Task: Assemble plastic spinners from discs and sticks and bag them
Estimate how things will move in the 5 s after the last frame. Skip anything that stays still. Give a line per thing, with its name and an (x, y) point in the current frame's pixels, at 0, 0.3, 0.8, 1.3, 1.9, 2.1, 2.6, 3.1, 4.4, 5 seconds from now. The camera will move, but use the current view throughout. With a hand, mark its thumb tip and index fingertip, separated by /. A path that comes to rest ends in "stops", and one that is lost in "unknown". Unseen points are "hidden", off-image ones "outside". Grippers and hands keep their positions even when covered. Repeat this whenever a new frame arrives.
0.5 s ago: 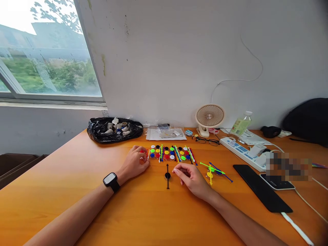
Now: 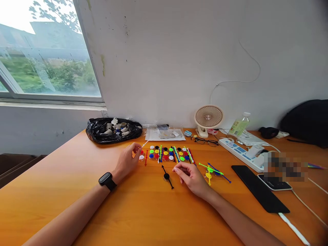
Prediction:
white arrow stick: (143, 146) (139, 148) (135, 151) (136, 155) (139, 153) (138, 152) (137, 151) (138, 155) (166, 178) (166, 169)
white plastic disc: (141, 157) (141, 157) (141, 157) (141, 157) (141, 157) (141, 157) (141, 157) (144, 160) (167, 174) (166, 173)
left hand: (141, 149)/(141, 150) (130, 145)/(134, 147) (127, 148)/(127, 149) (130, 150)/(128, 152) (133, 149)/(132, 152) (132, 149)/(131, 151) (130, 147)/(130, 150) (131, 149)/(130, 154) (161, 171)/(162, 177) (161, 170)/(163, 170)
right hand: (174, 168)/(175, 174) (175, 168)/(176, 173) (174, 168)/(175, 174) (173, 170)/(173, 173) (174, 175)/(177, 183) (179, 170)/(188, 179) (181, 167)/(189, 175) (178, 168)/(188, 177) (172, 179)/(170, 180) (172, 168)/(172, 172)

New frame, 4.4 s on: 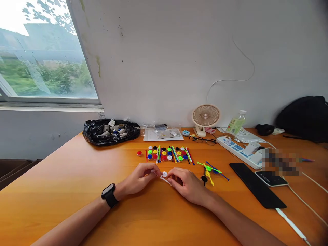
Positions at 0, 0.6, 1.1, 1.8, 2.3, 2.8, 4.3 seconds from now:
white arrow stick: (164, 179) (164, 170) (166, 170) (167, 172) (166, 172) (164, 173) (164, 173)
left hand: (158, 172)/(160, 178) (159, 171)/(161, 171) (159, 171)/(163, 171) (160, 177)/(168, 175) (160, 178)/(165, 178) (160, 178)/(167, 171) (141, 155)/(142, 157)
right hand: (170, 179)/(168, 181) (170, 169)/(170, 172) (173, 168)/(172, 165) (172, 169)/(173, 166) (172, 169)/(172, 167) (174, 164)/(175, 161) (179, 158)/(177, 169)

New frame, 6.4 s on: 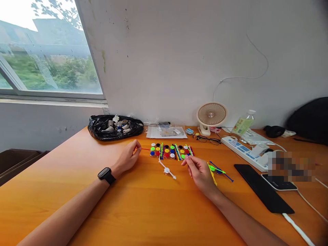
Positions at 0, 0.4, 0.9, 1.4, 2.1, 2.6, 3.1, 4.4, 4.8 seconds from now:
white arrow stick: (167, 169) (167, 169) (167, 169) (174, 169) (176, 167) (188, 171) (205, 175) stops
white plastic disc: (167, 170) (167, 170) (167, 170) (174, 169) (179, 168) (191, 171) (203, 175) stops
red arrow stick: (144, 149) (151, 161) (159, 170) (165, 171) (169, 174) (169, 174) (168, 174) (166, 170) (169, 171)
red plastic disc: (128, 160) (128, 160) (128, 160) (128, 160) (128, 160) hidden hidden (168, 173) (169, 173)
left hand: (140, 147)/(140, 150) (145, 160)/(148, 162) (153, 168)/(156, 170) (160, 168)/(162, 172) (159, 167)/(164, 161) (146, 153)/(142, 151) (151, 156)/(151, 156) (165, 178)/(167, 166) (163, 172)/(165, 172)
right hand: (186, 156)/(184, 166) (184, 157)/(183, 168) (182, 159)/(181, 170) (179, 163)/(179, 171) (180, 168)/(178, 168) (196, 165)/(193, 164) (176, 179)/(169, 183) (170, 172)/(168, 174) (174, 172)/(173, 175)

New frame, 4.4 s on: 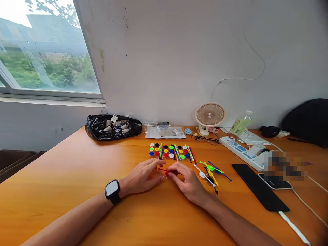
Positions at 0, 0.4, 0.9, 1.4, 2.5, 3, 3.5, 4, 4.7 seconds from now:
left hand: (164, 178)/(166, 166) (162, 172)/(164, 173) (162, 173)/(168, 173) (161, 175)/(171, 174) (167, 180)/(169, 176) (163, 172)/(168, 159) (153, 156)/(155, 156) (152, 156)/(144, 166) (152, 156)/(146, 171)
right hand: (170, 173)/(167, 174) (173, 172)/(172, 175) (172, 172)/(170, 172) (171, 171)/(171, 176) (172, 170)/(171, 175) (177, 161)/(174, 161) (176, 163)/(175, 170) (180, 161)/(176, 167) (177, 165)/(175, 172)

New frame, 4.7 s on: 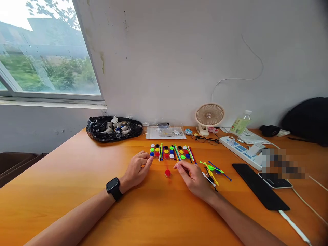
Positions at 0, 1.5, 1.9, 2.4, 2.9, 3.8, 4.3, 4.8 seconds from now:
black plastic spinner: (210, 180) (210, 180) (210, 180) (210, 180) (210, 180) (177, 215) (157, 185) (166, 178)
white arrow stick: (206, 177) (206, 177) (206, 177) (206, 177) (206, 177) (171, 228) (150, 190) (159, 179)
white plastic disc: (203, 175) (203, 175) (203, 175) (203, 175) (203, 175) (172, 228) (151, 191) (157, 179)
red arrow stick: (168, 172) (168, 172) (168, 172) (168, 172) (168, 172) (168, 172) (167, 170) (174, 167)
bunch of green, yellow and blue spinners: (213, 171) (213, 171) (213, 171) (213, 171) (213, 167) (170, 207) (156, 180) (168, 173)
left hand: (153, 157)/(147, 172) (156, 161)/(145, 174) (156, 162)/(145, 174) (157, 163)/(145, 173) (156, 164)/(145, 173) (156, 162)/(153, 173) (157, 162)/(159, 163) (165, 185)/(171, 162)
right hand: (178, 165)/(175, 172) (177, 167)/(177, 174) (176, 168)/(178, 177) (175, 170)/(175, 179) (200, 159)/(203, 152) (178, 232)/(166, 221) (155, 194)/(150, 186) (170, 183)/(168, 160)

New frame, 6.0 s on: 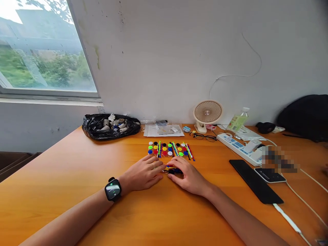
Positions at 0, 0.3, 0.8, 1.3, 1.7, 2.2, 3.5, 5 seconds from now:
small clear plastic bag: hidden hidden hidden hidden hidden hidden (161, 117) (167, 128)
left hand: (163, 177)/(169, 168) (162, 177)/(168, 169) (162, 175)/(167, 170) (161, 175)/(167, 170) (161, 175)/(168, 169) (161, 175)/(168, 169) (153, 105)/(153, 106) unknown
right hand: (170, 175)/(167, 168) (169, 175)/(165, 168) (169, 174)/(164, 168) (169, 176)/(164, 167) (170, 176)/(164, 167) (169, 177)/(164, 167) (183, 149)/(181, 140) (171, 133)/(171, 125)

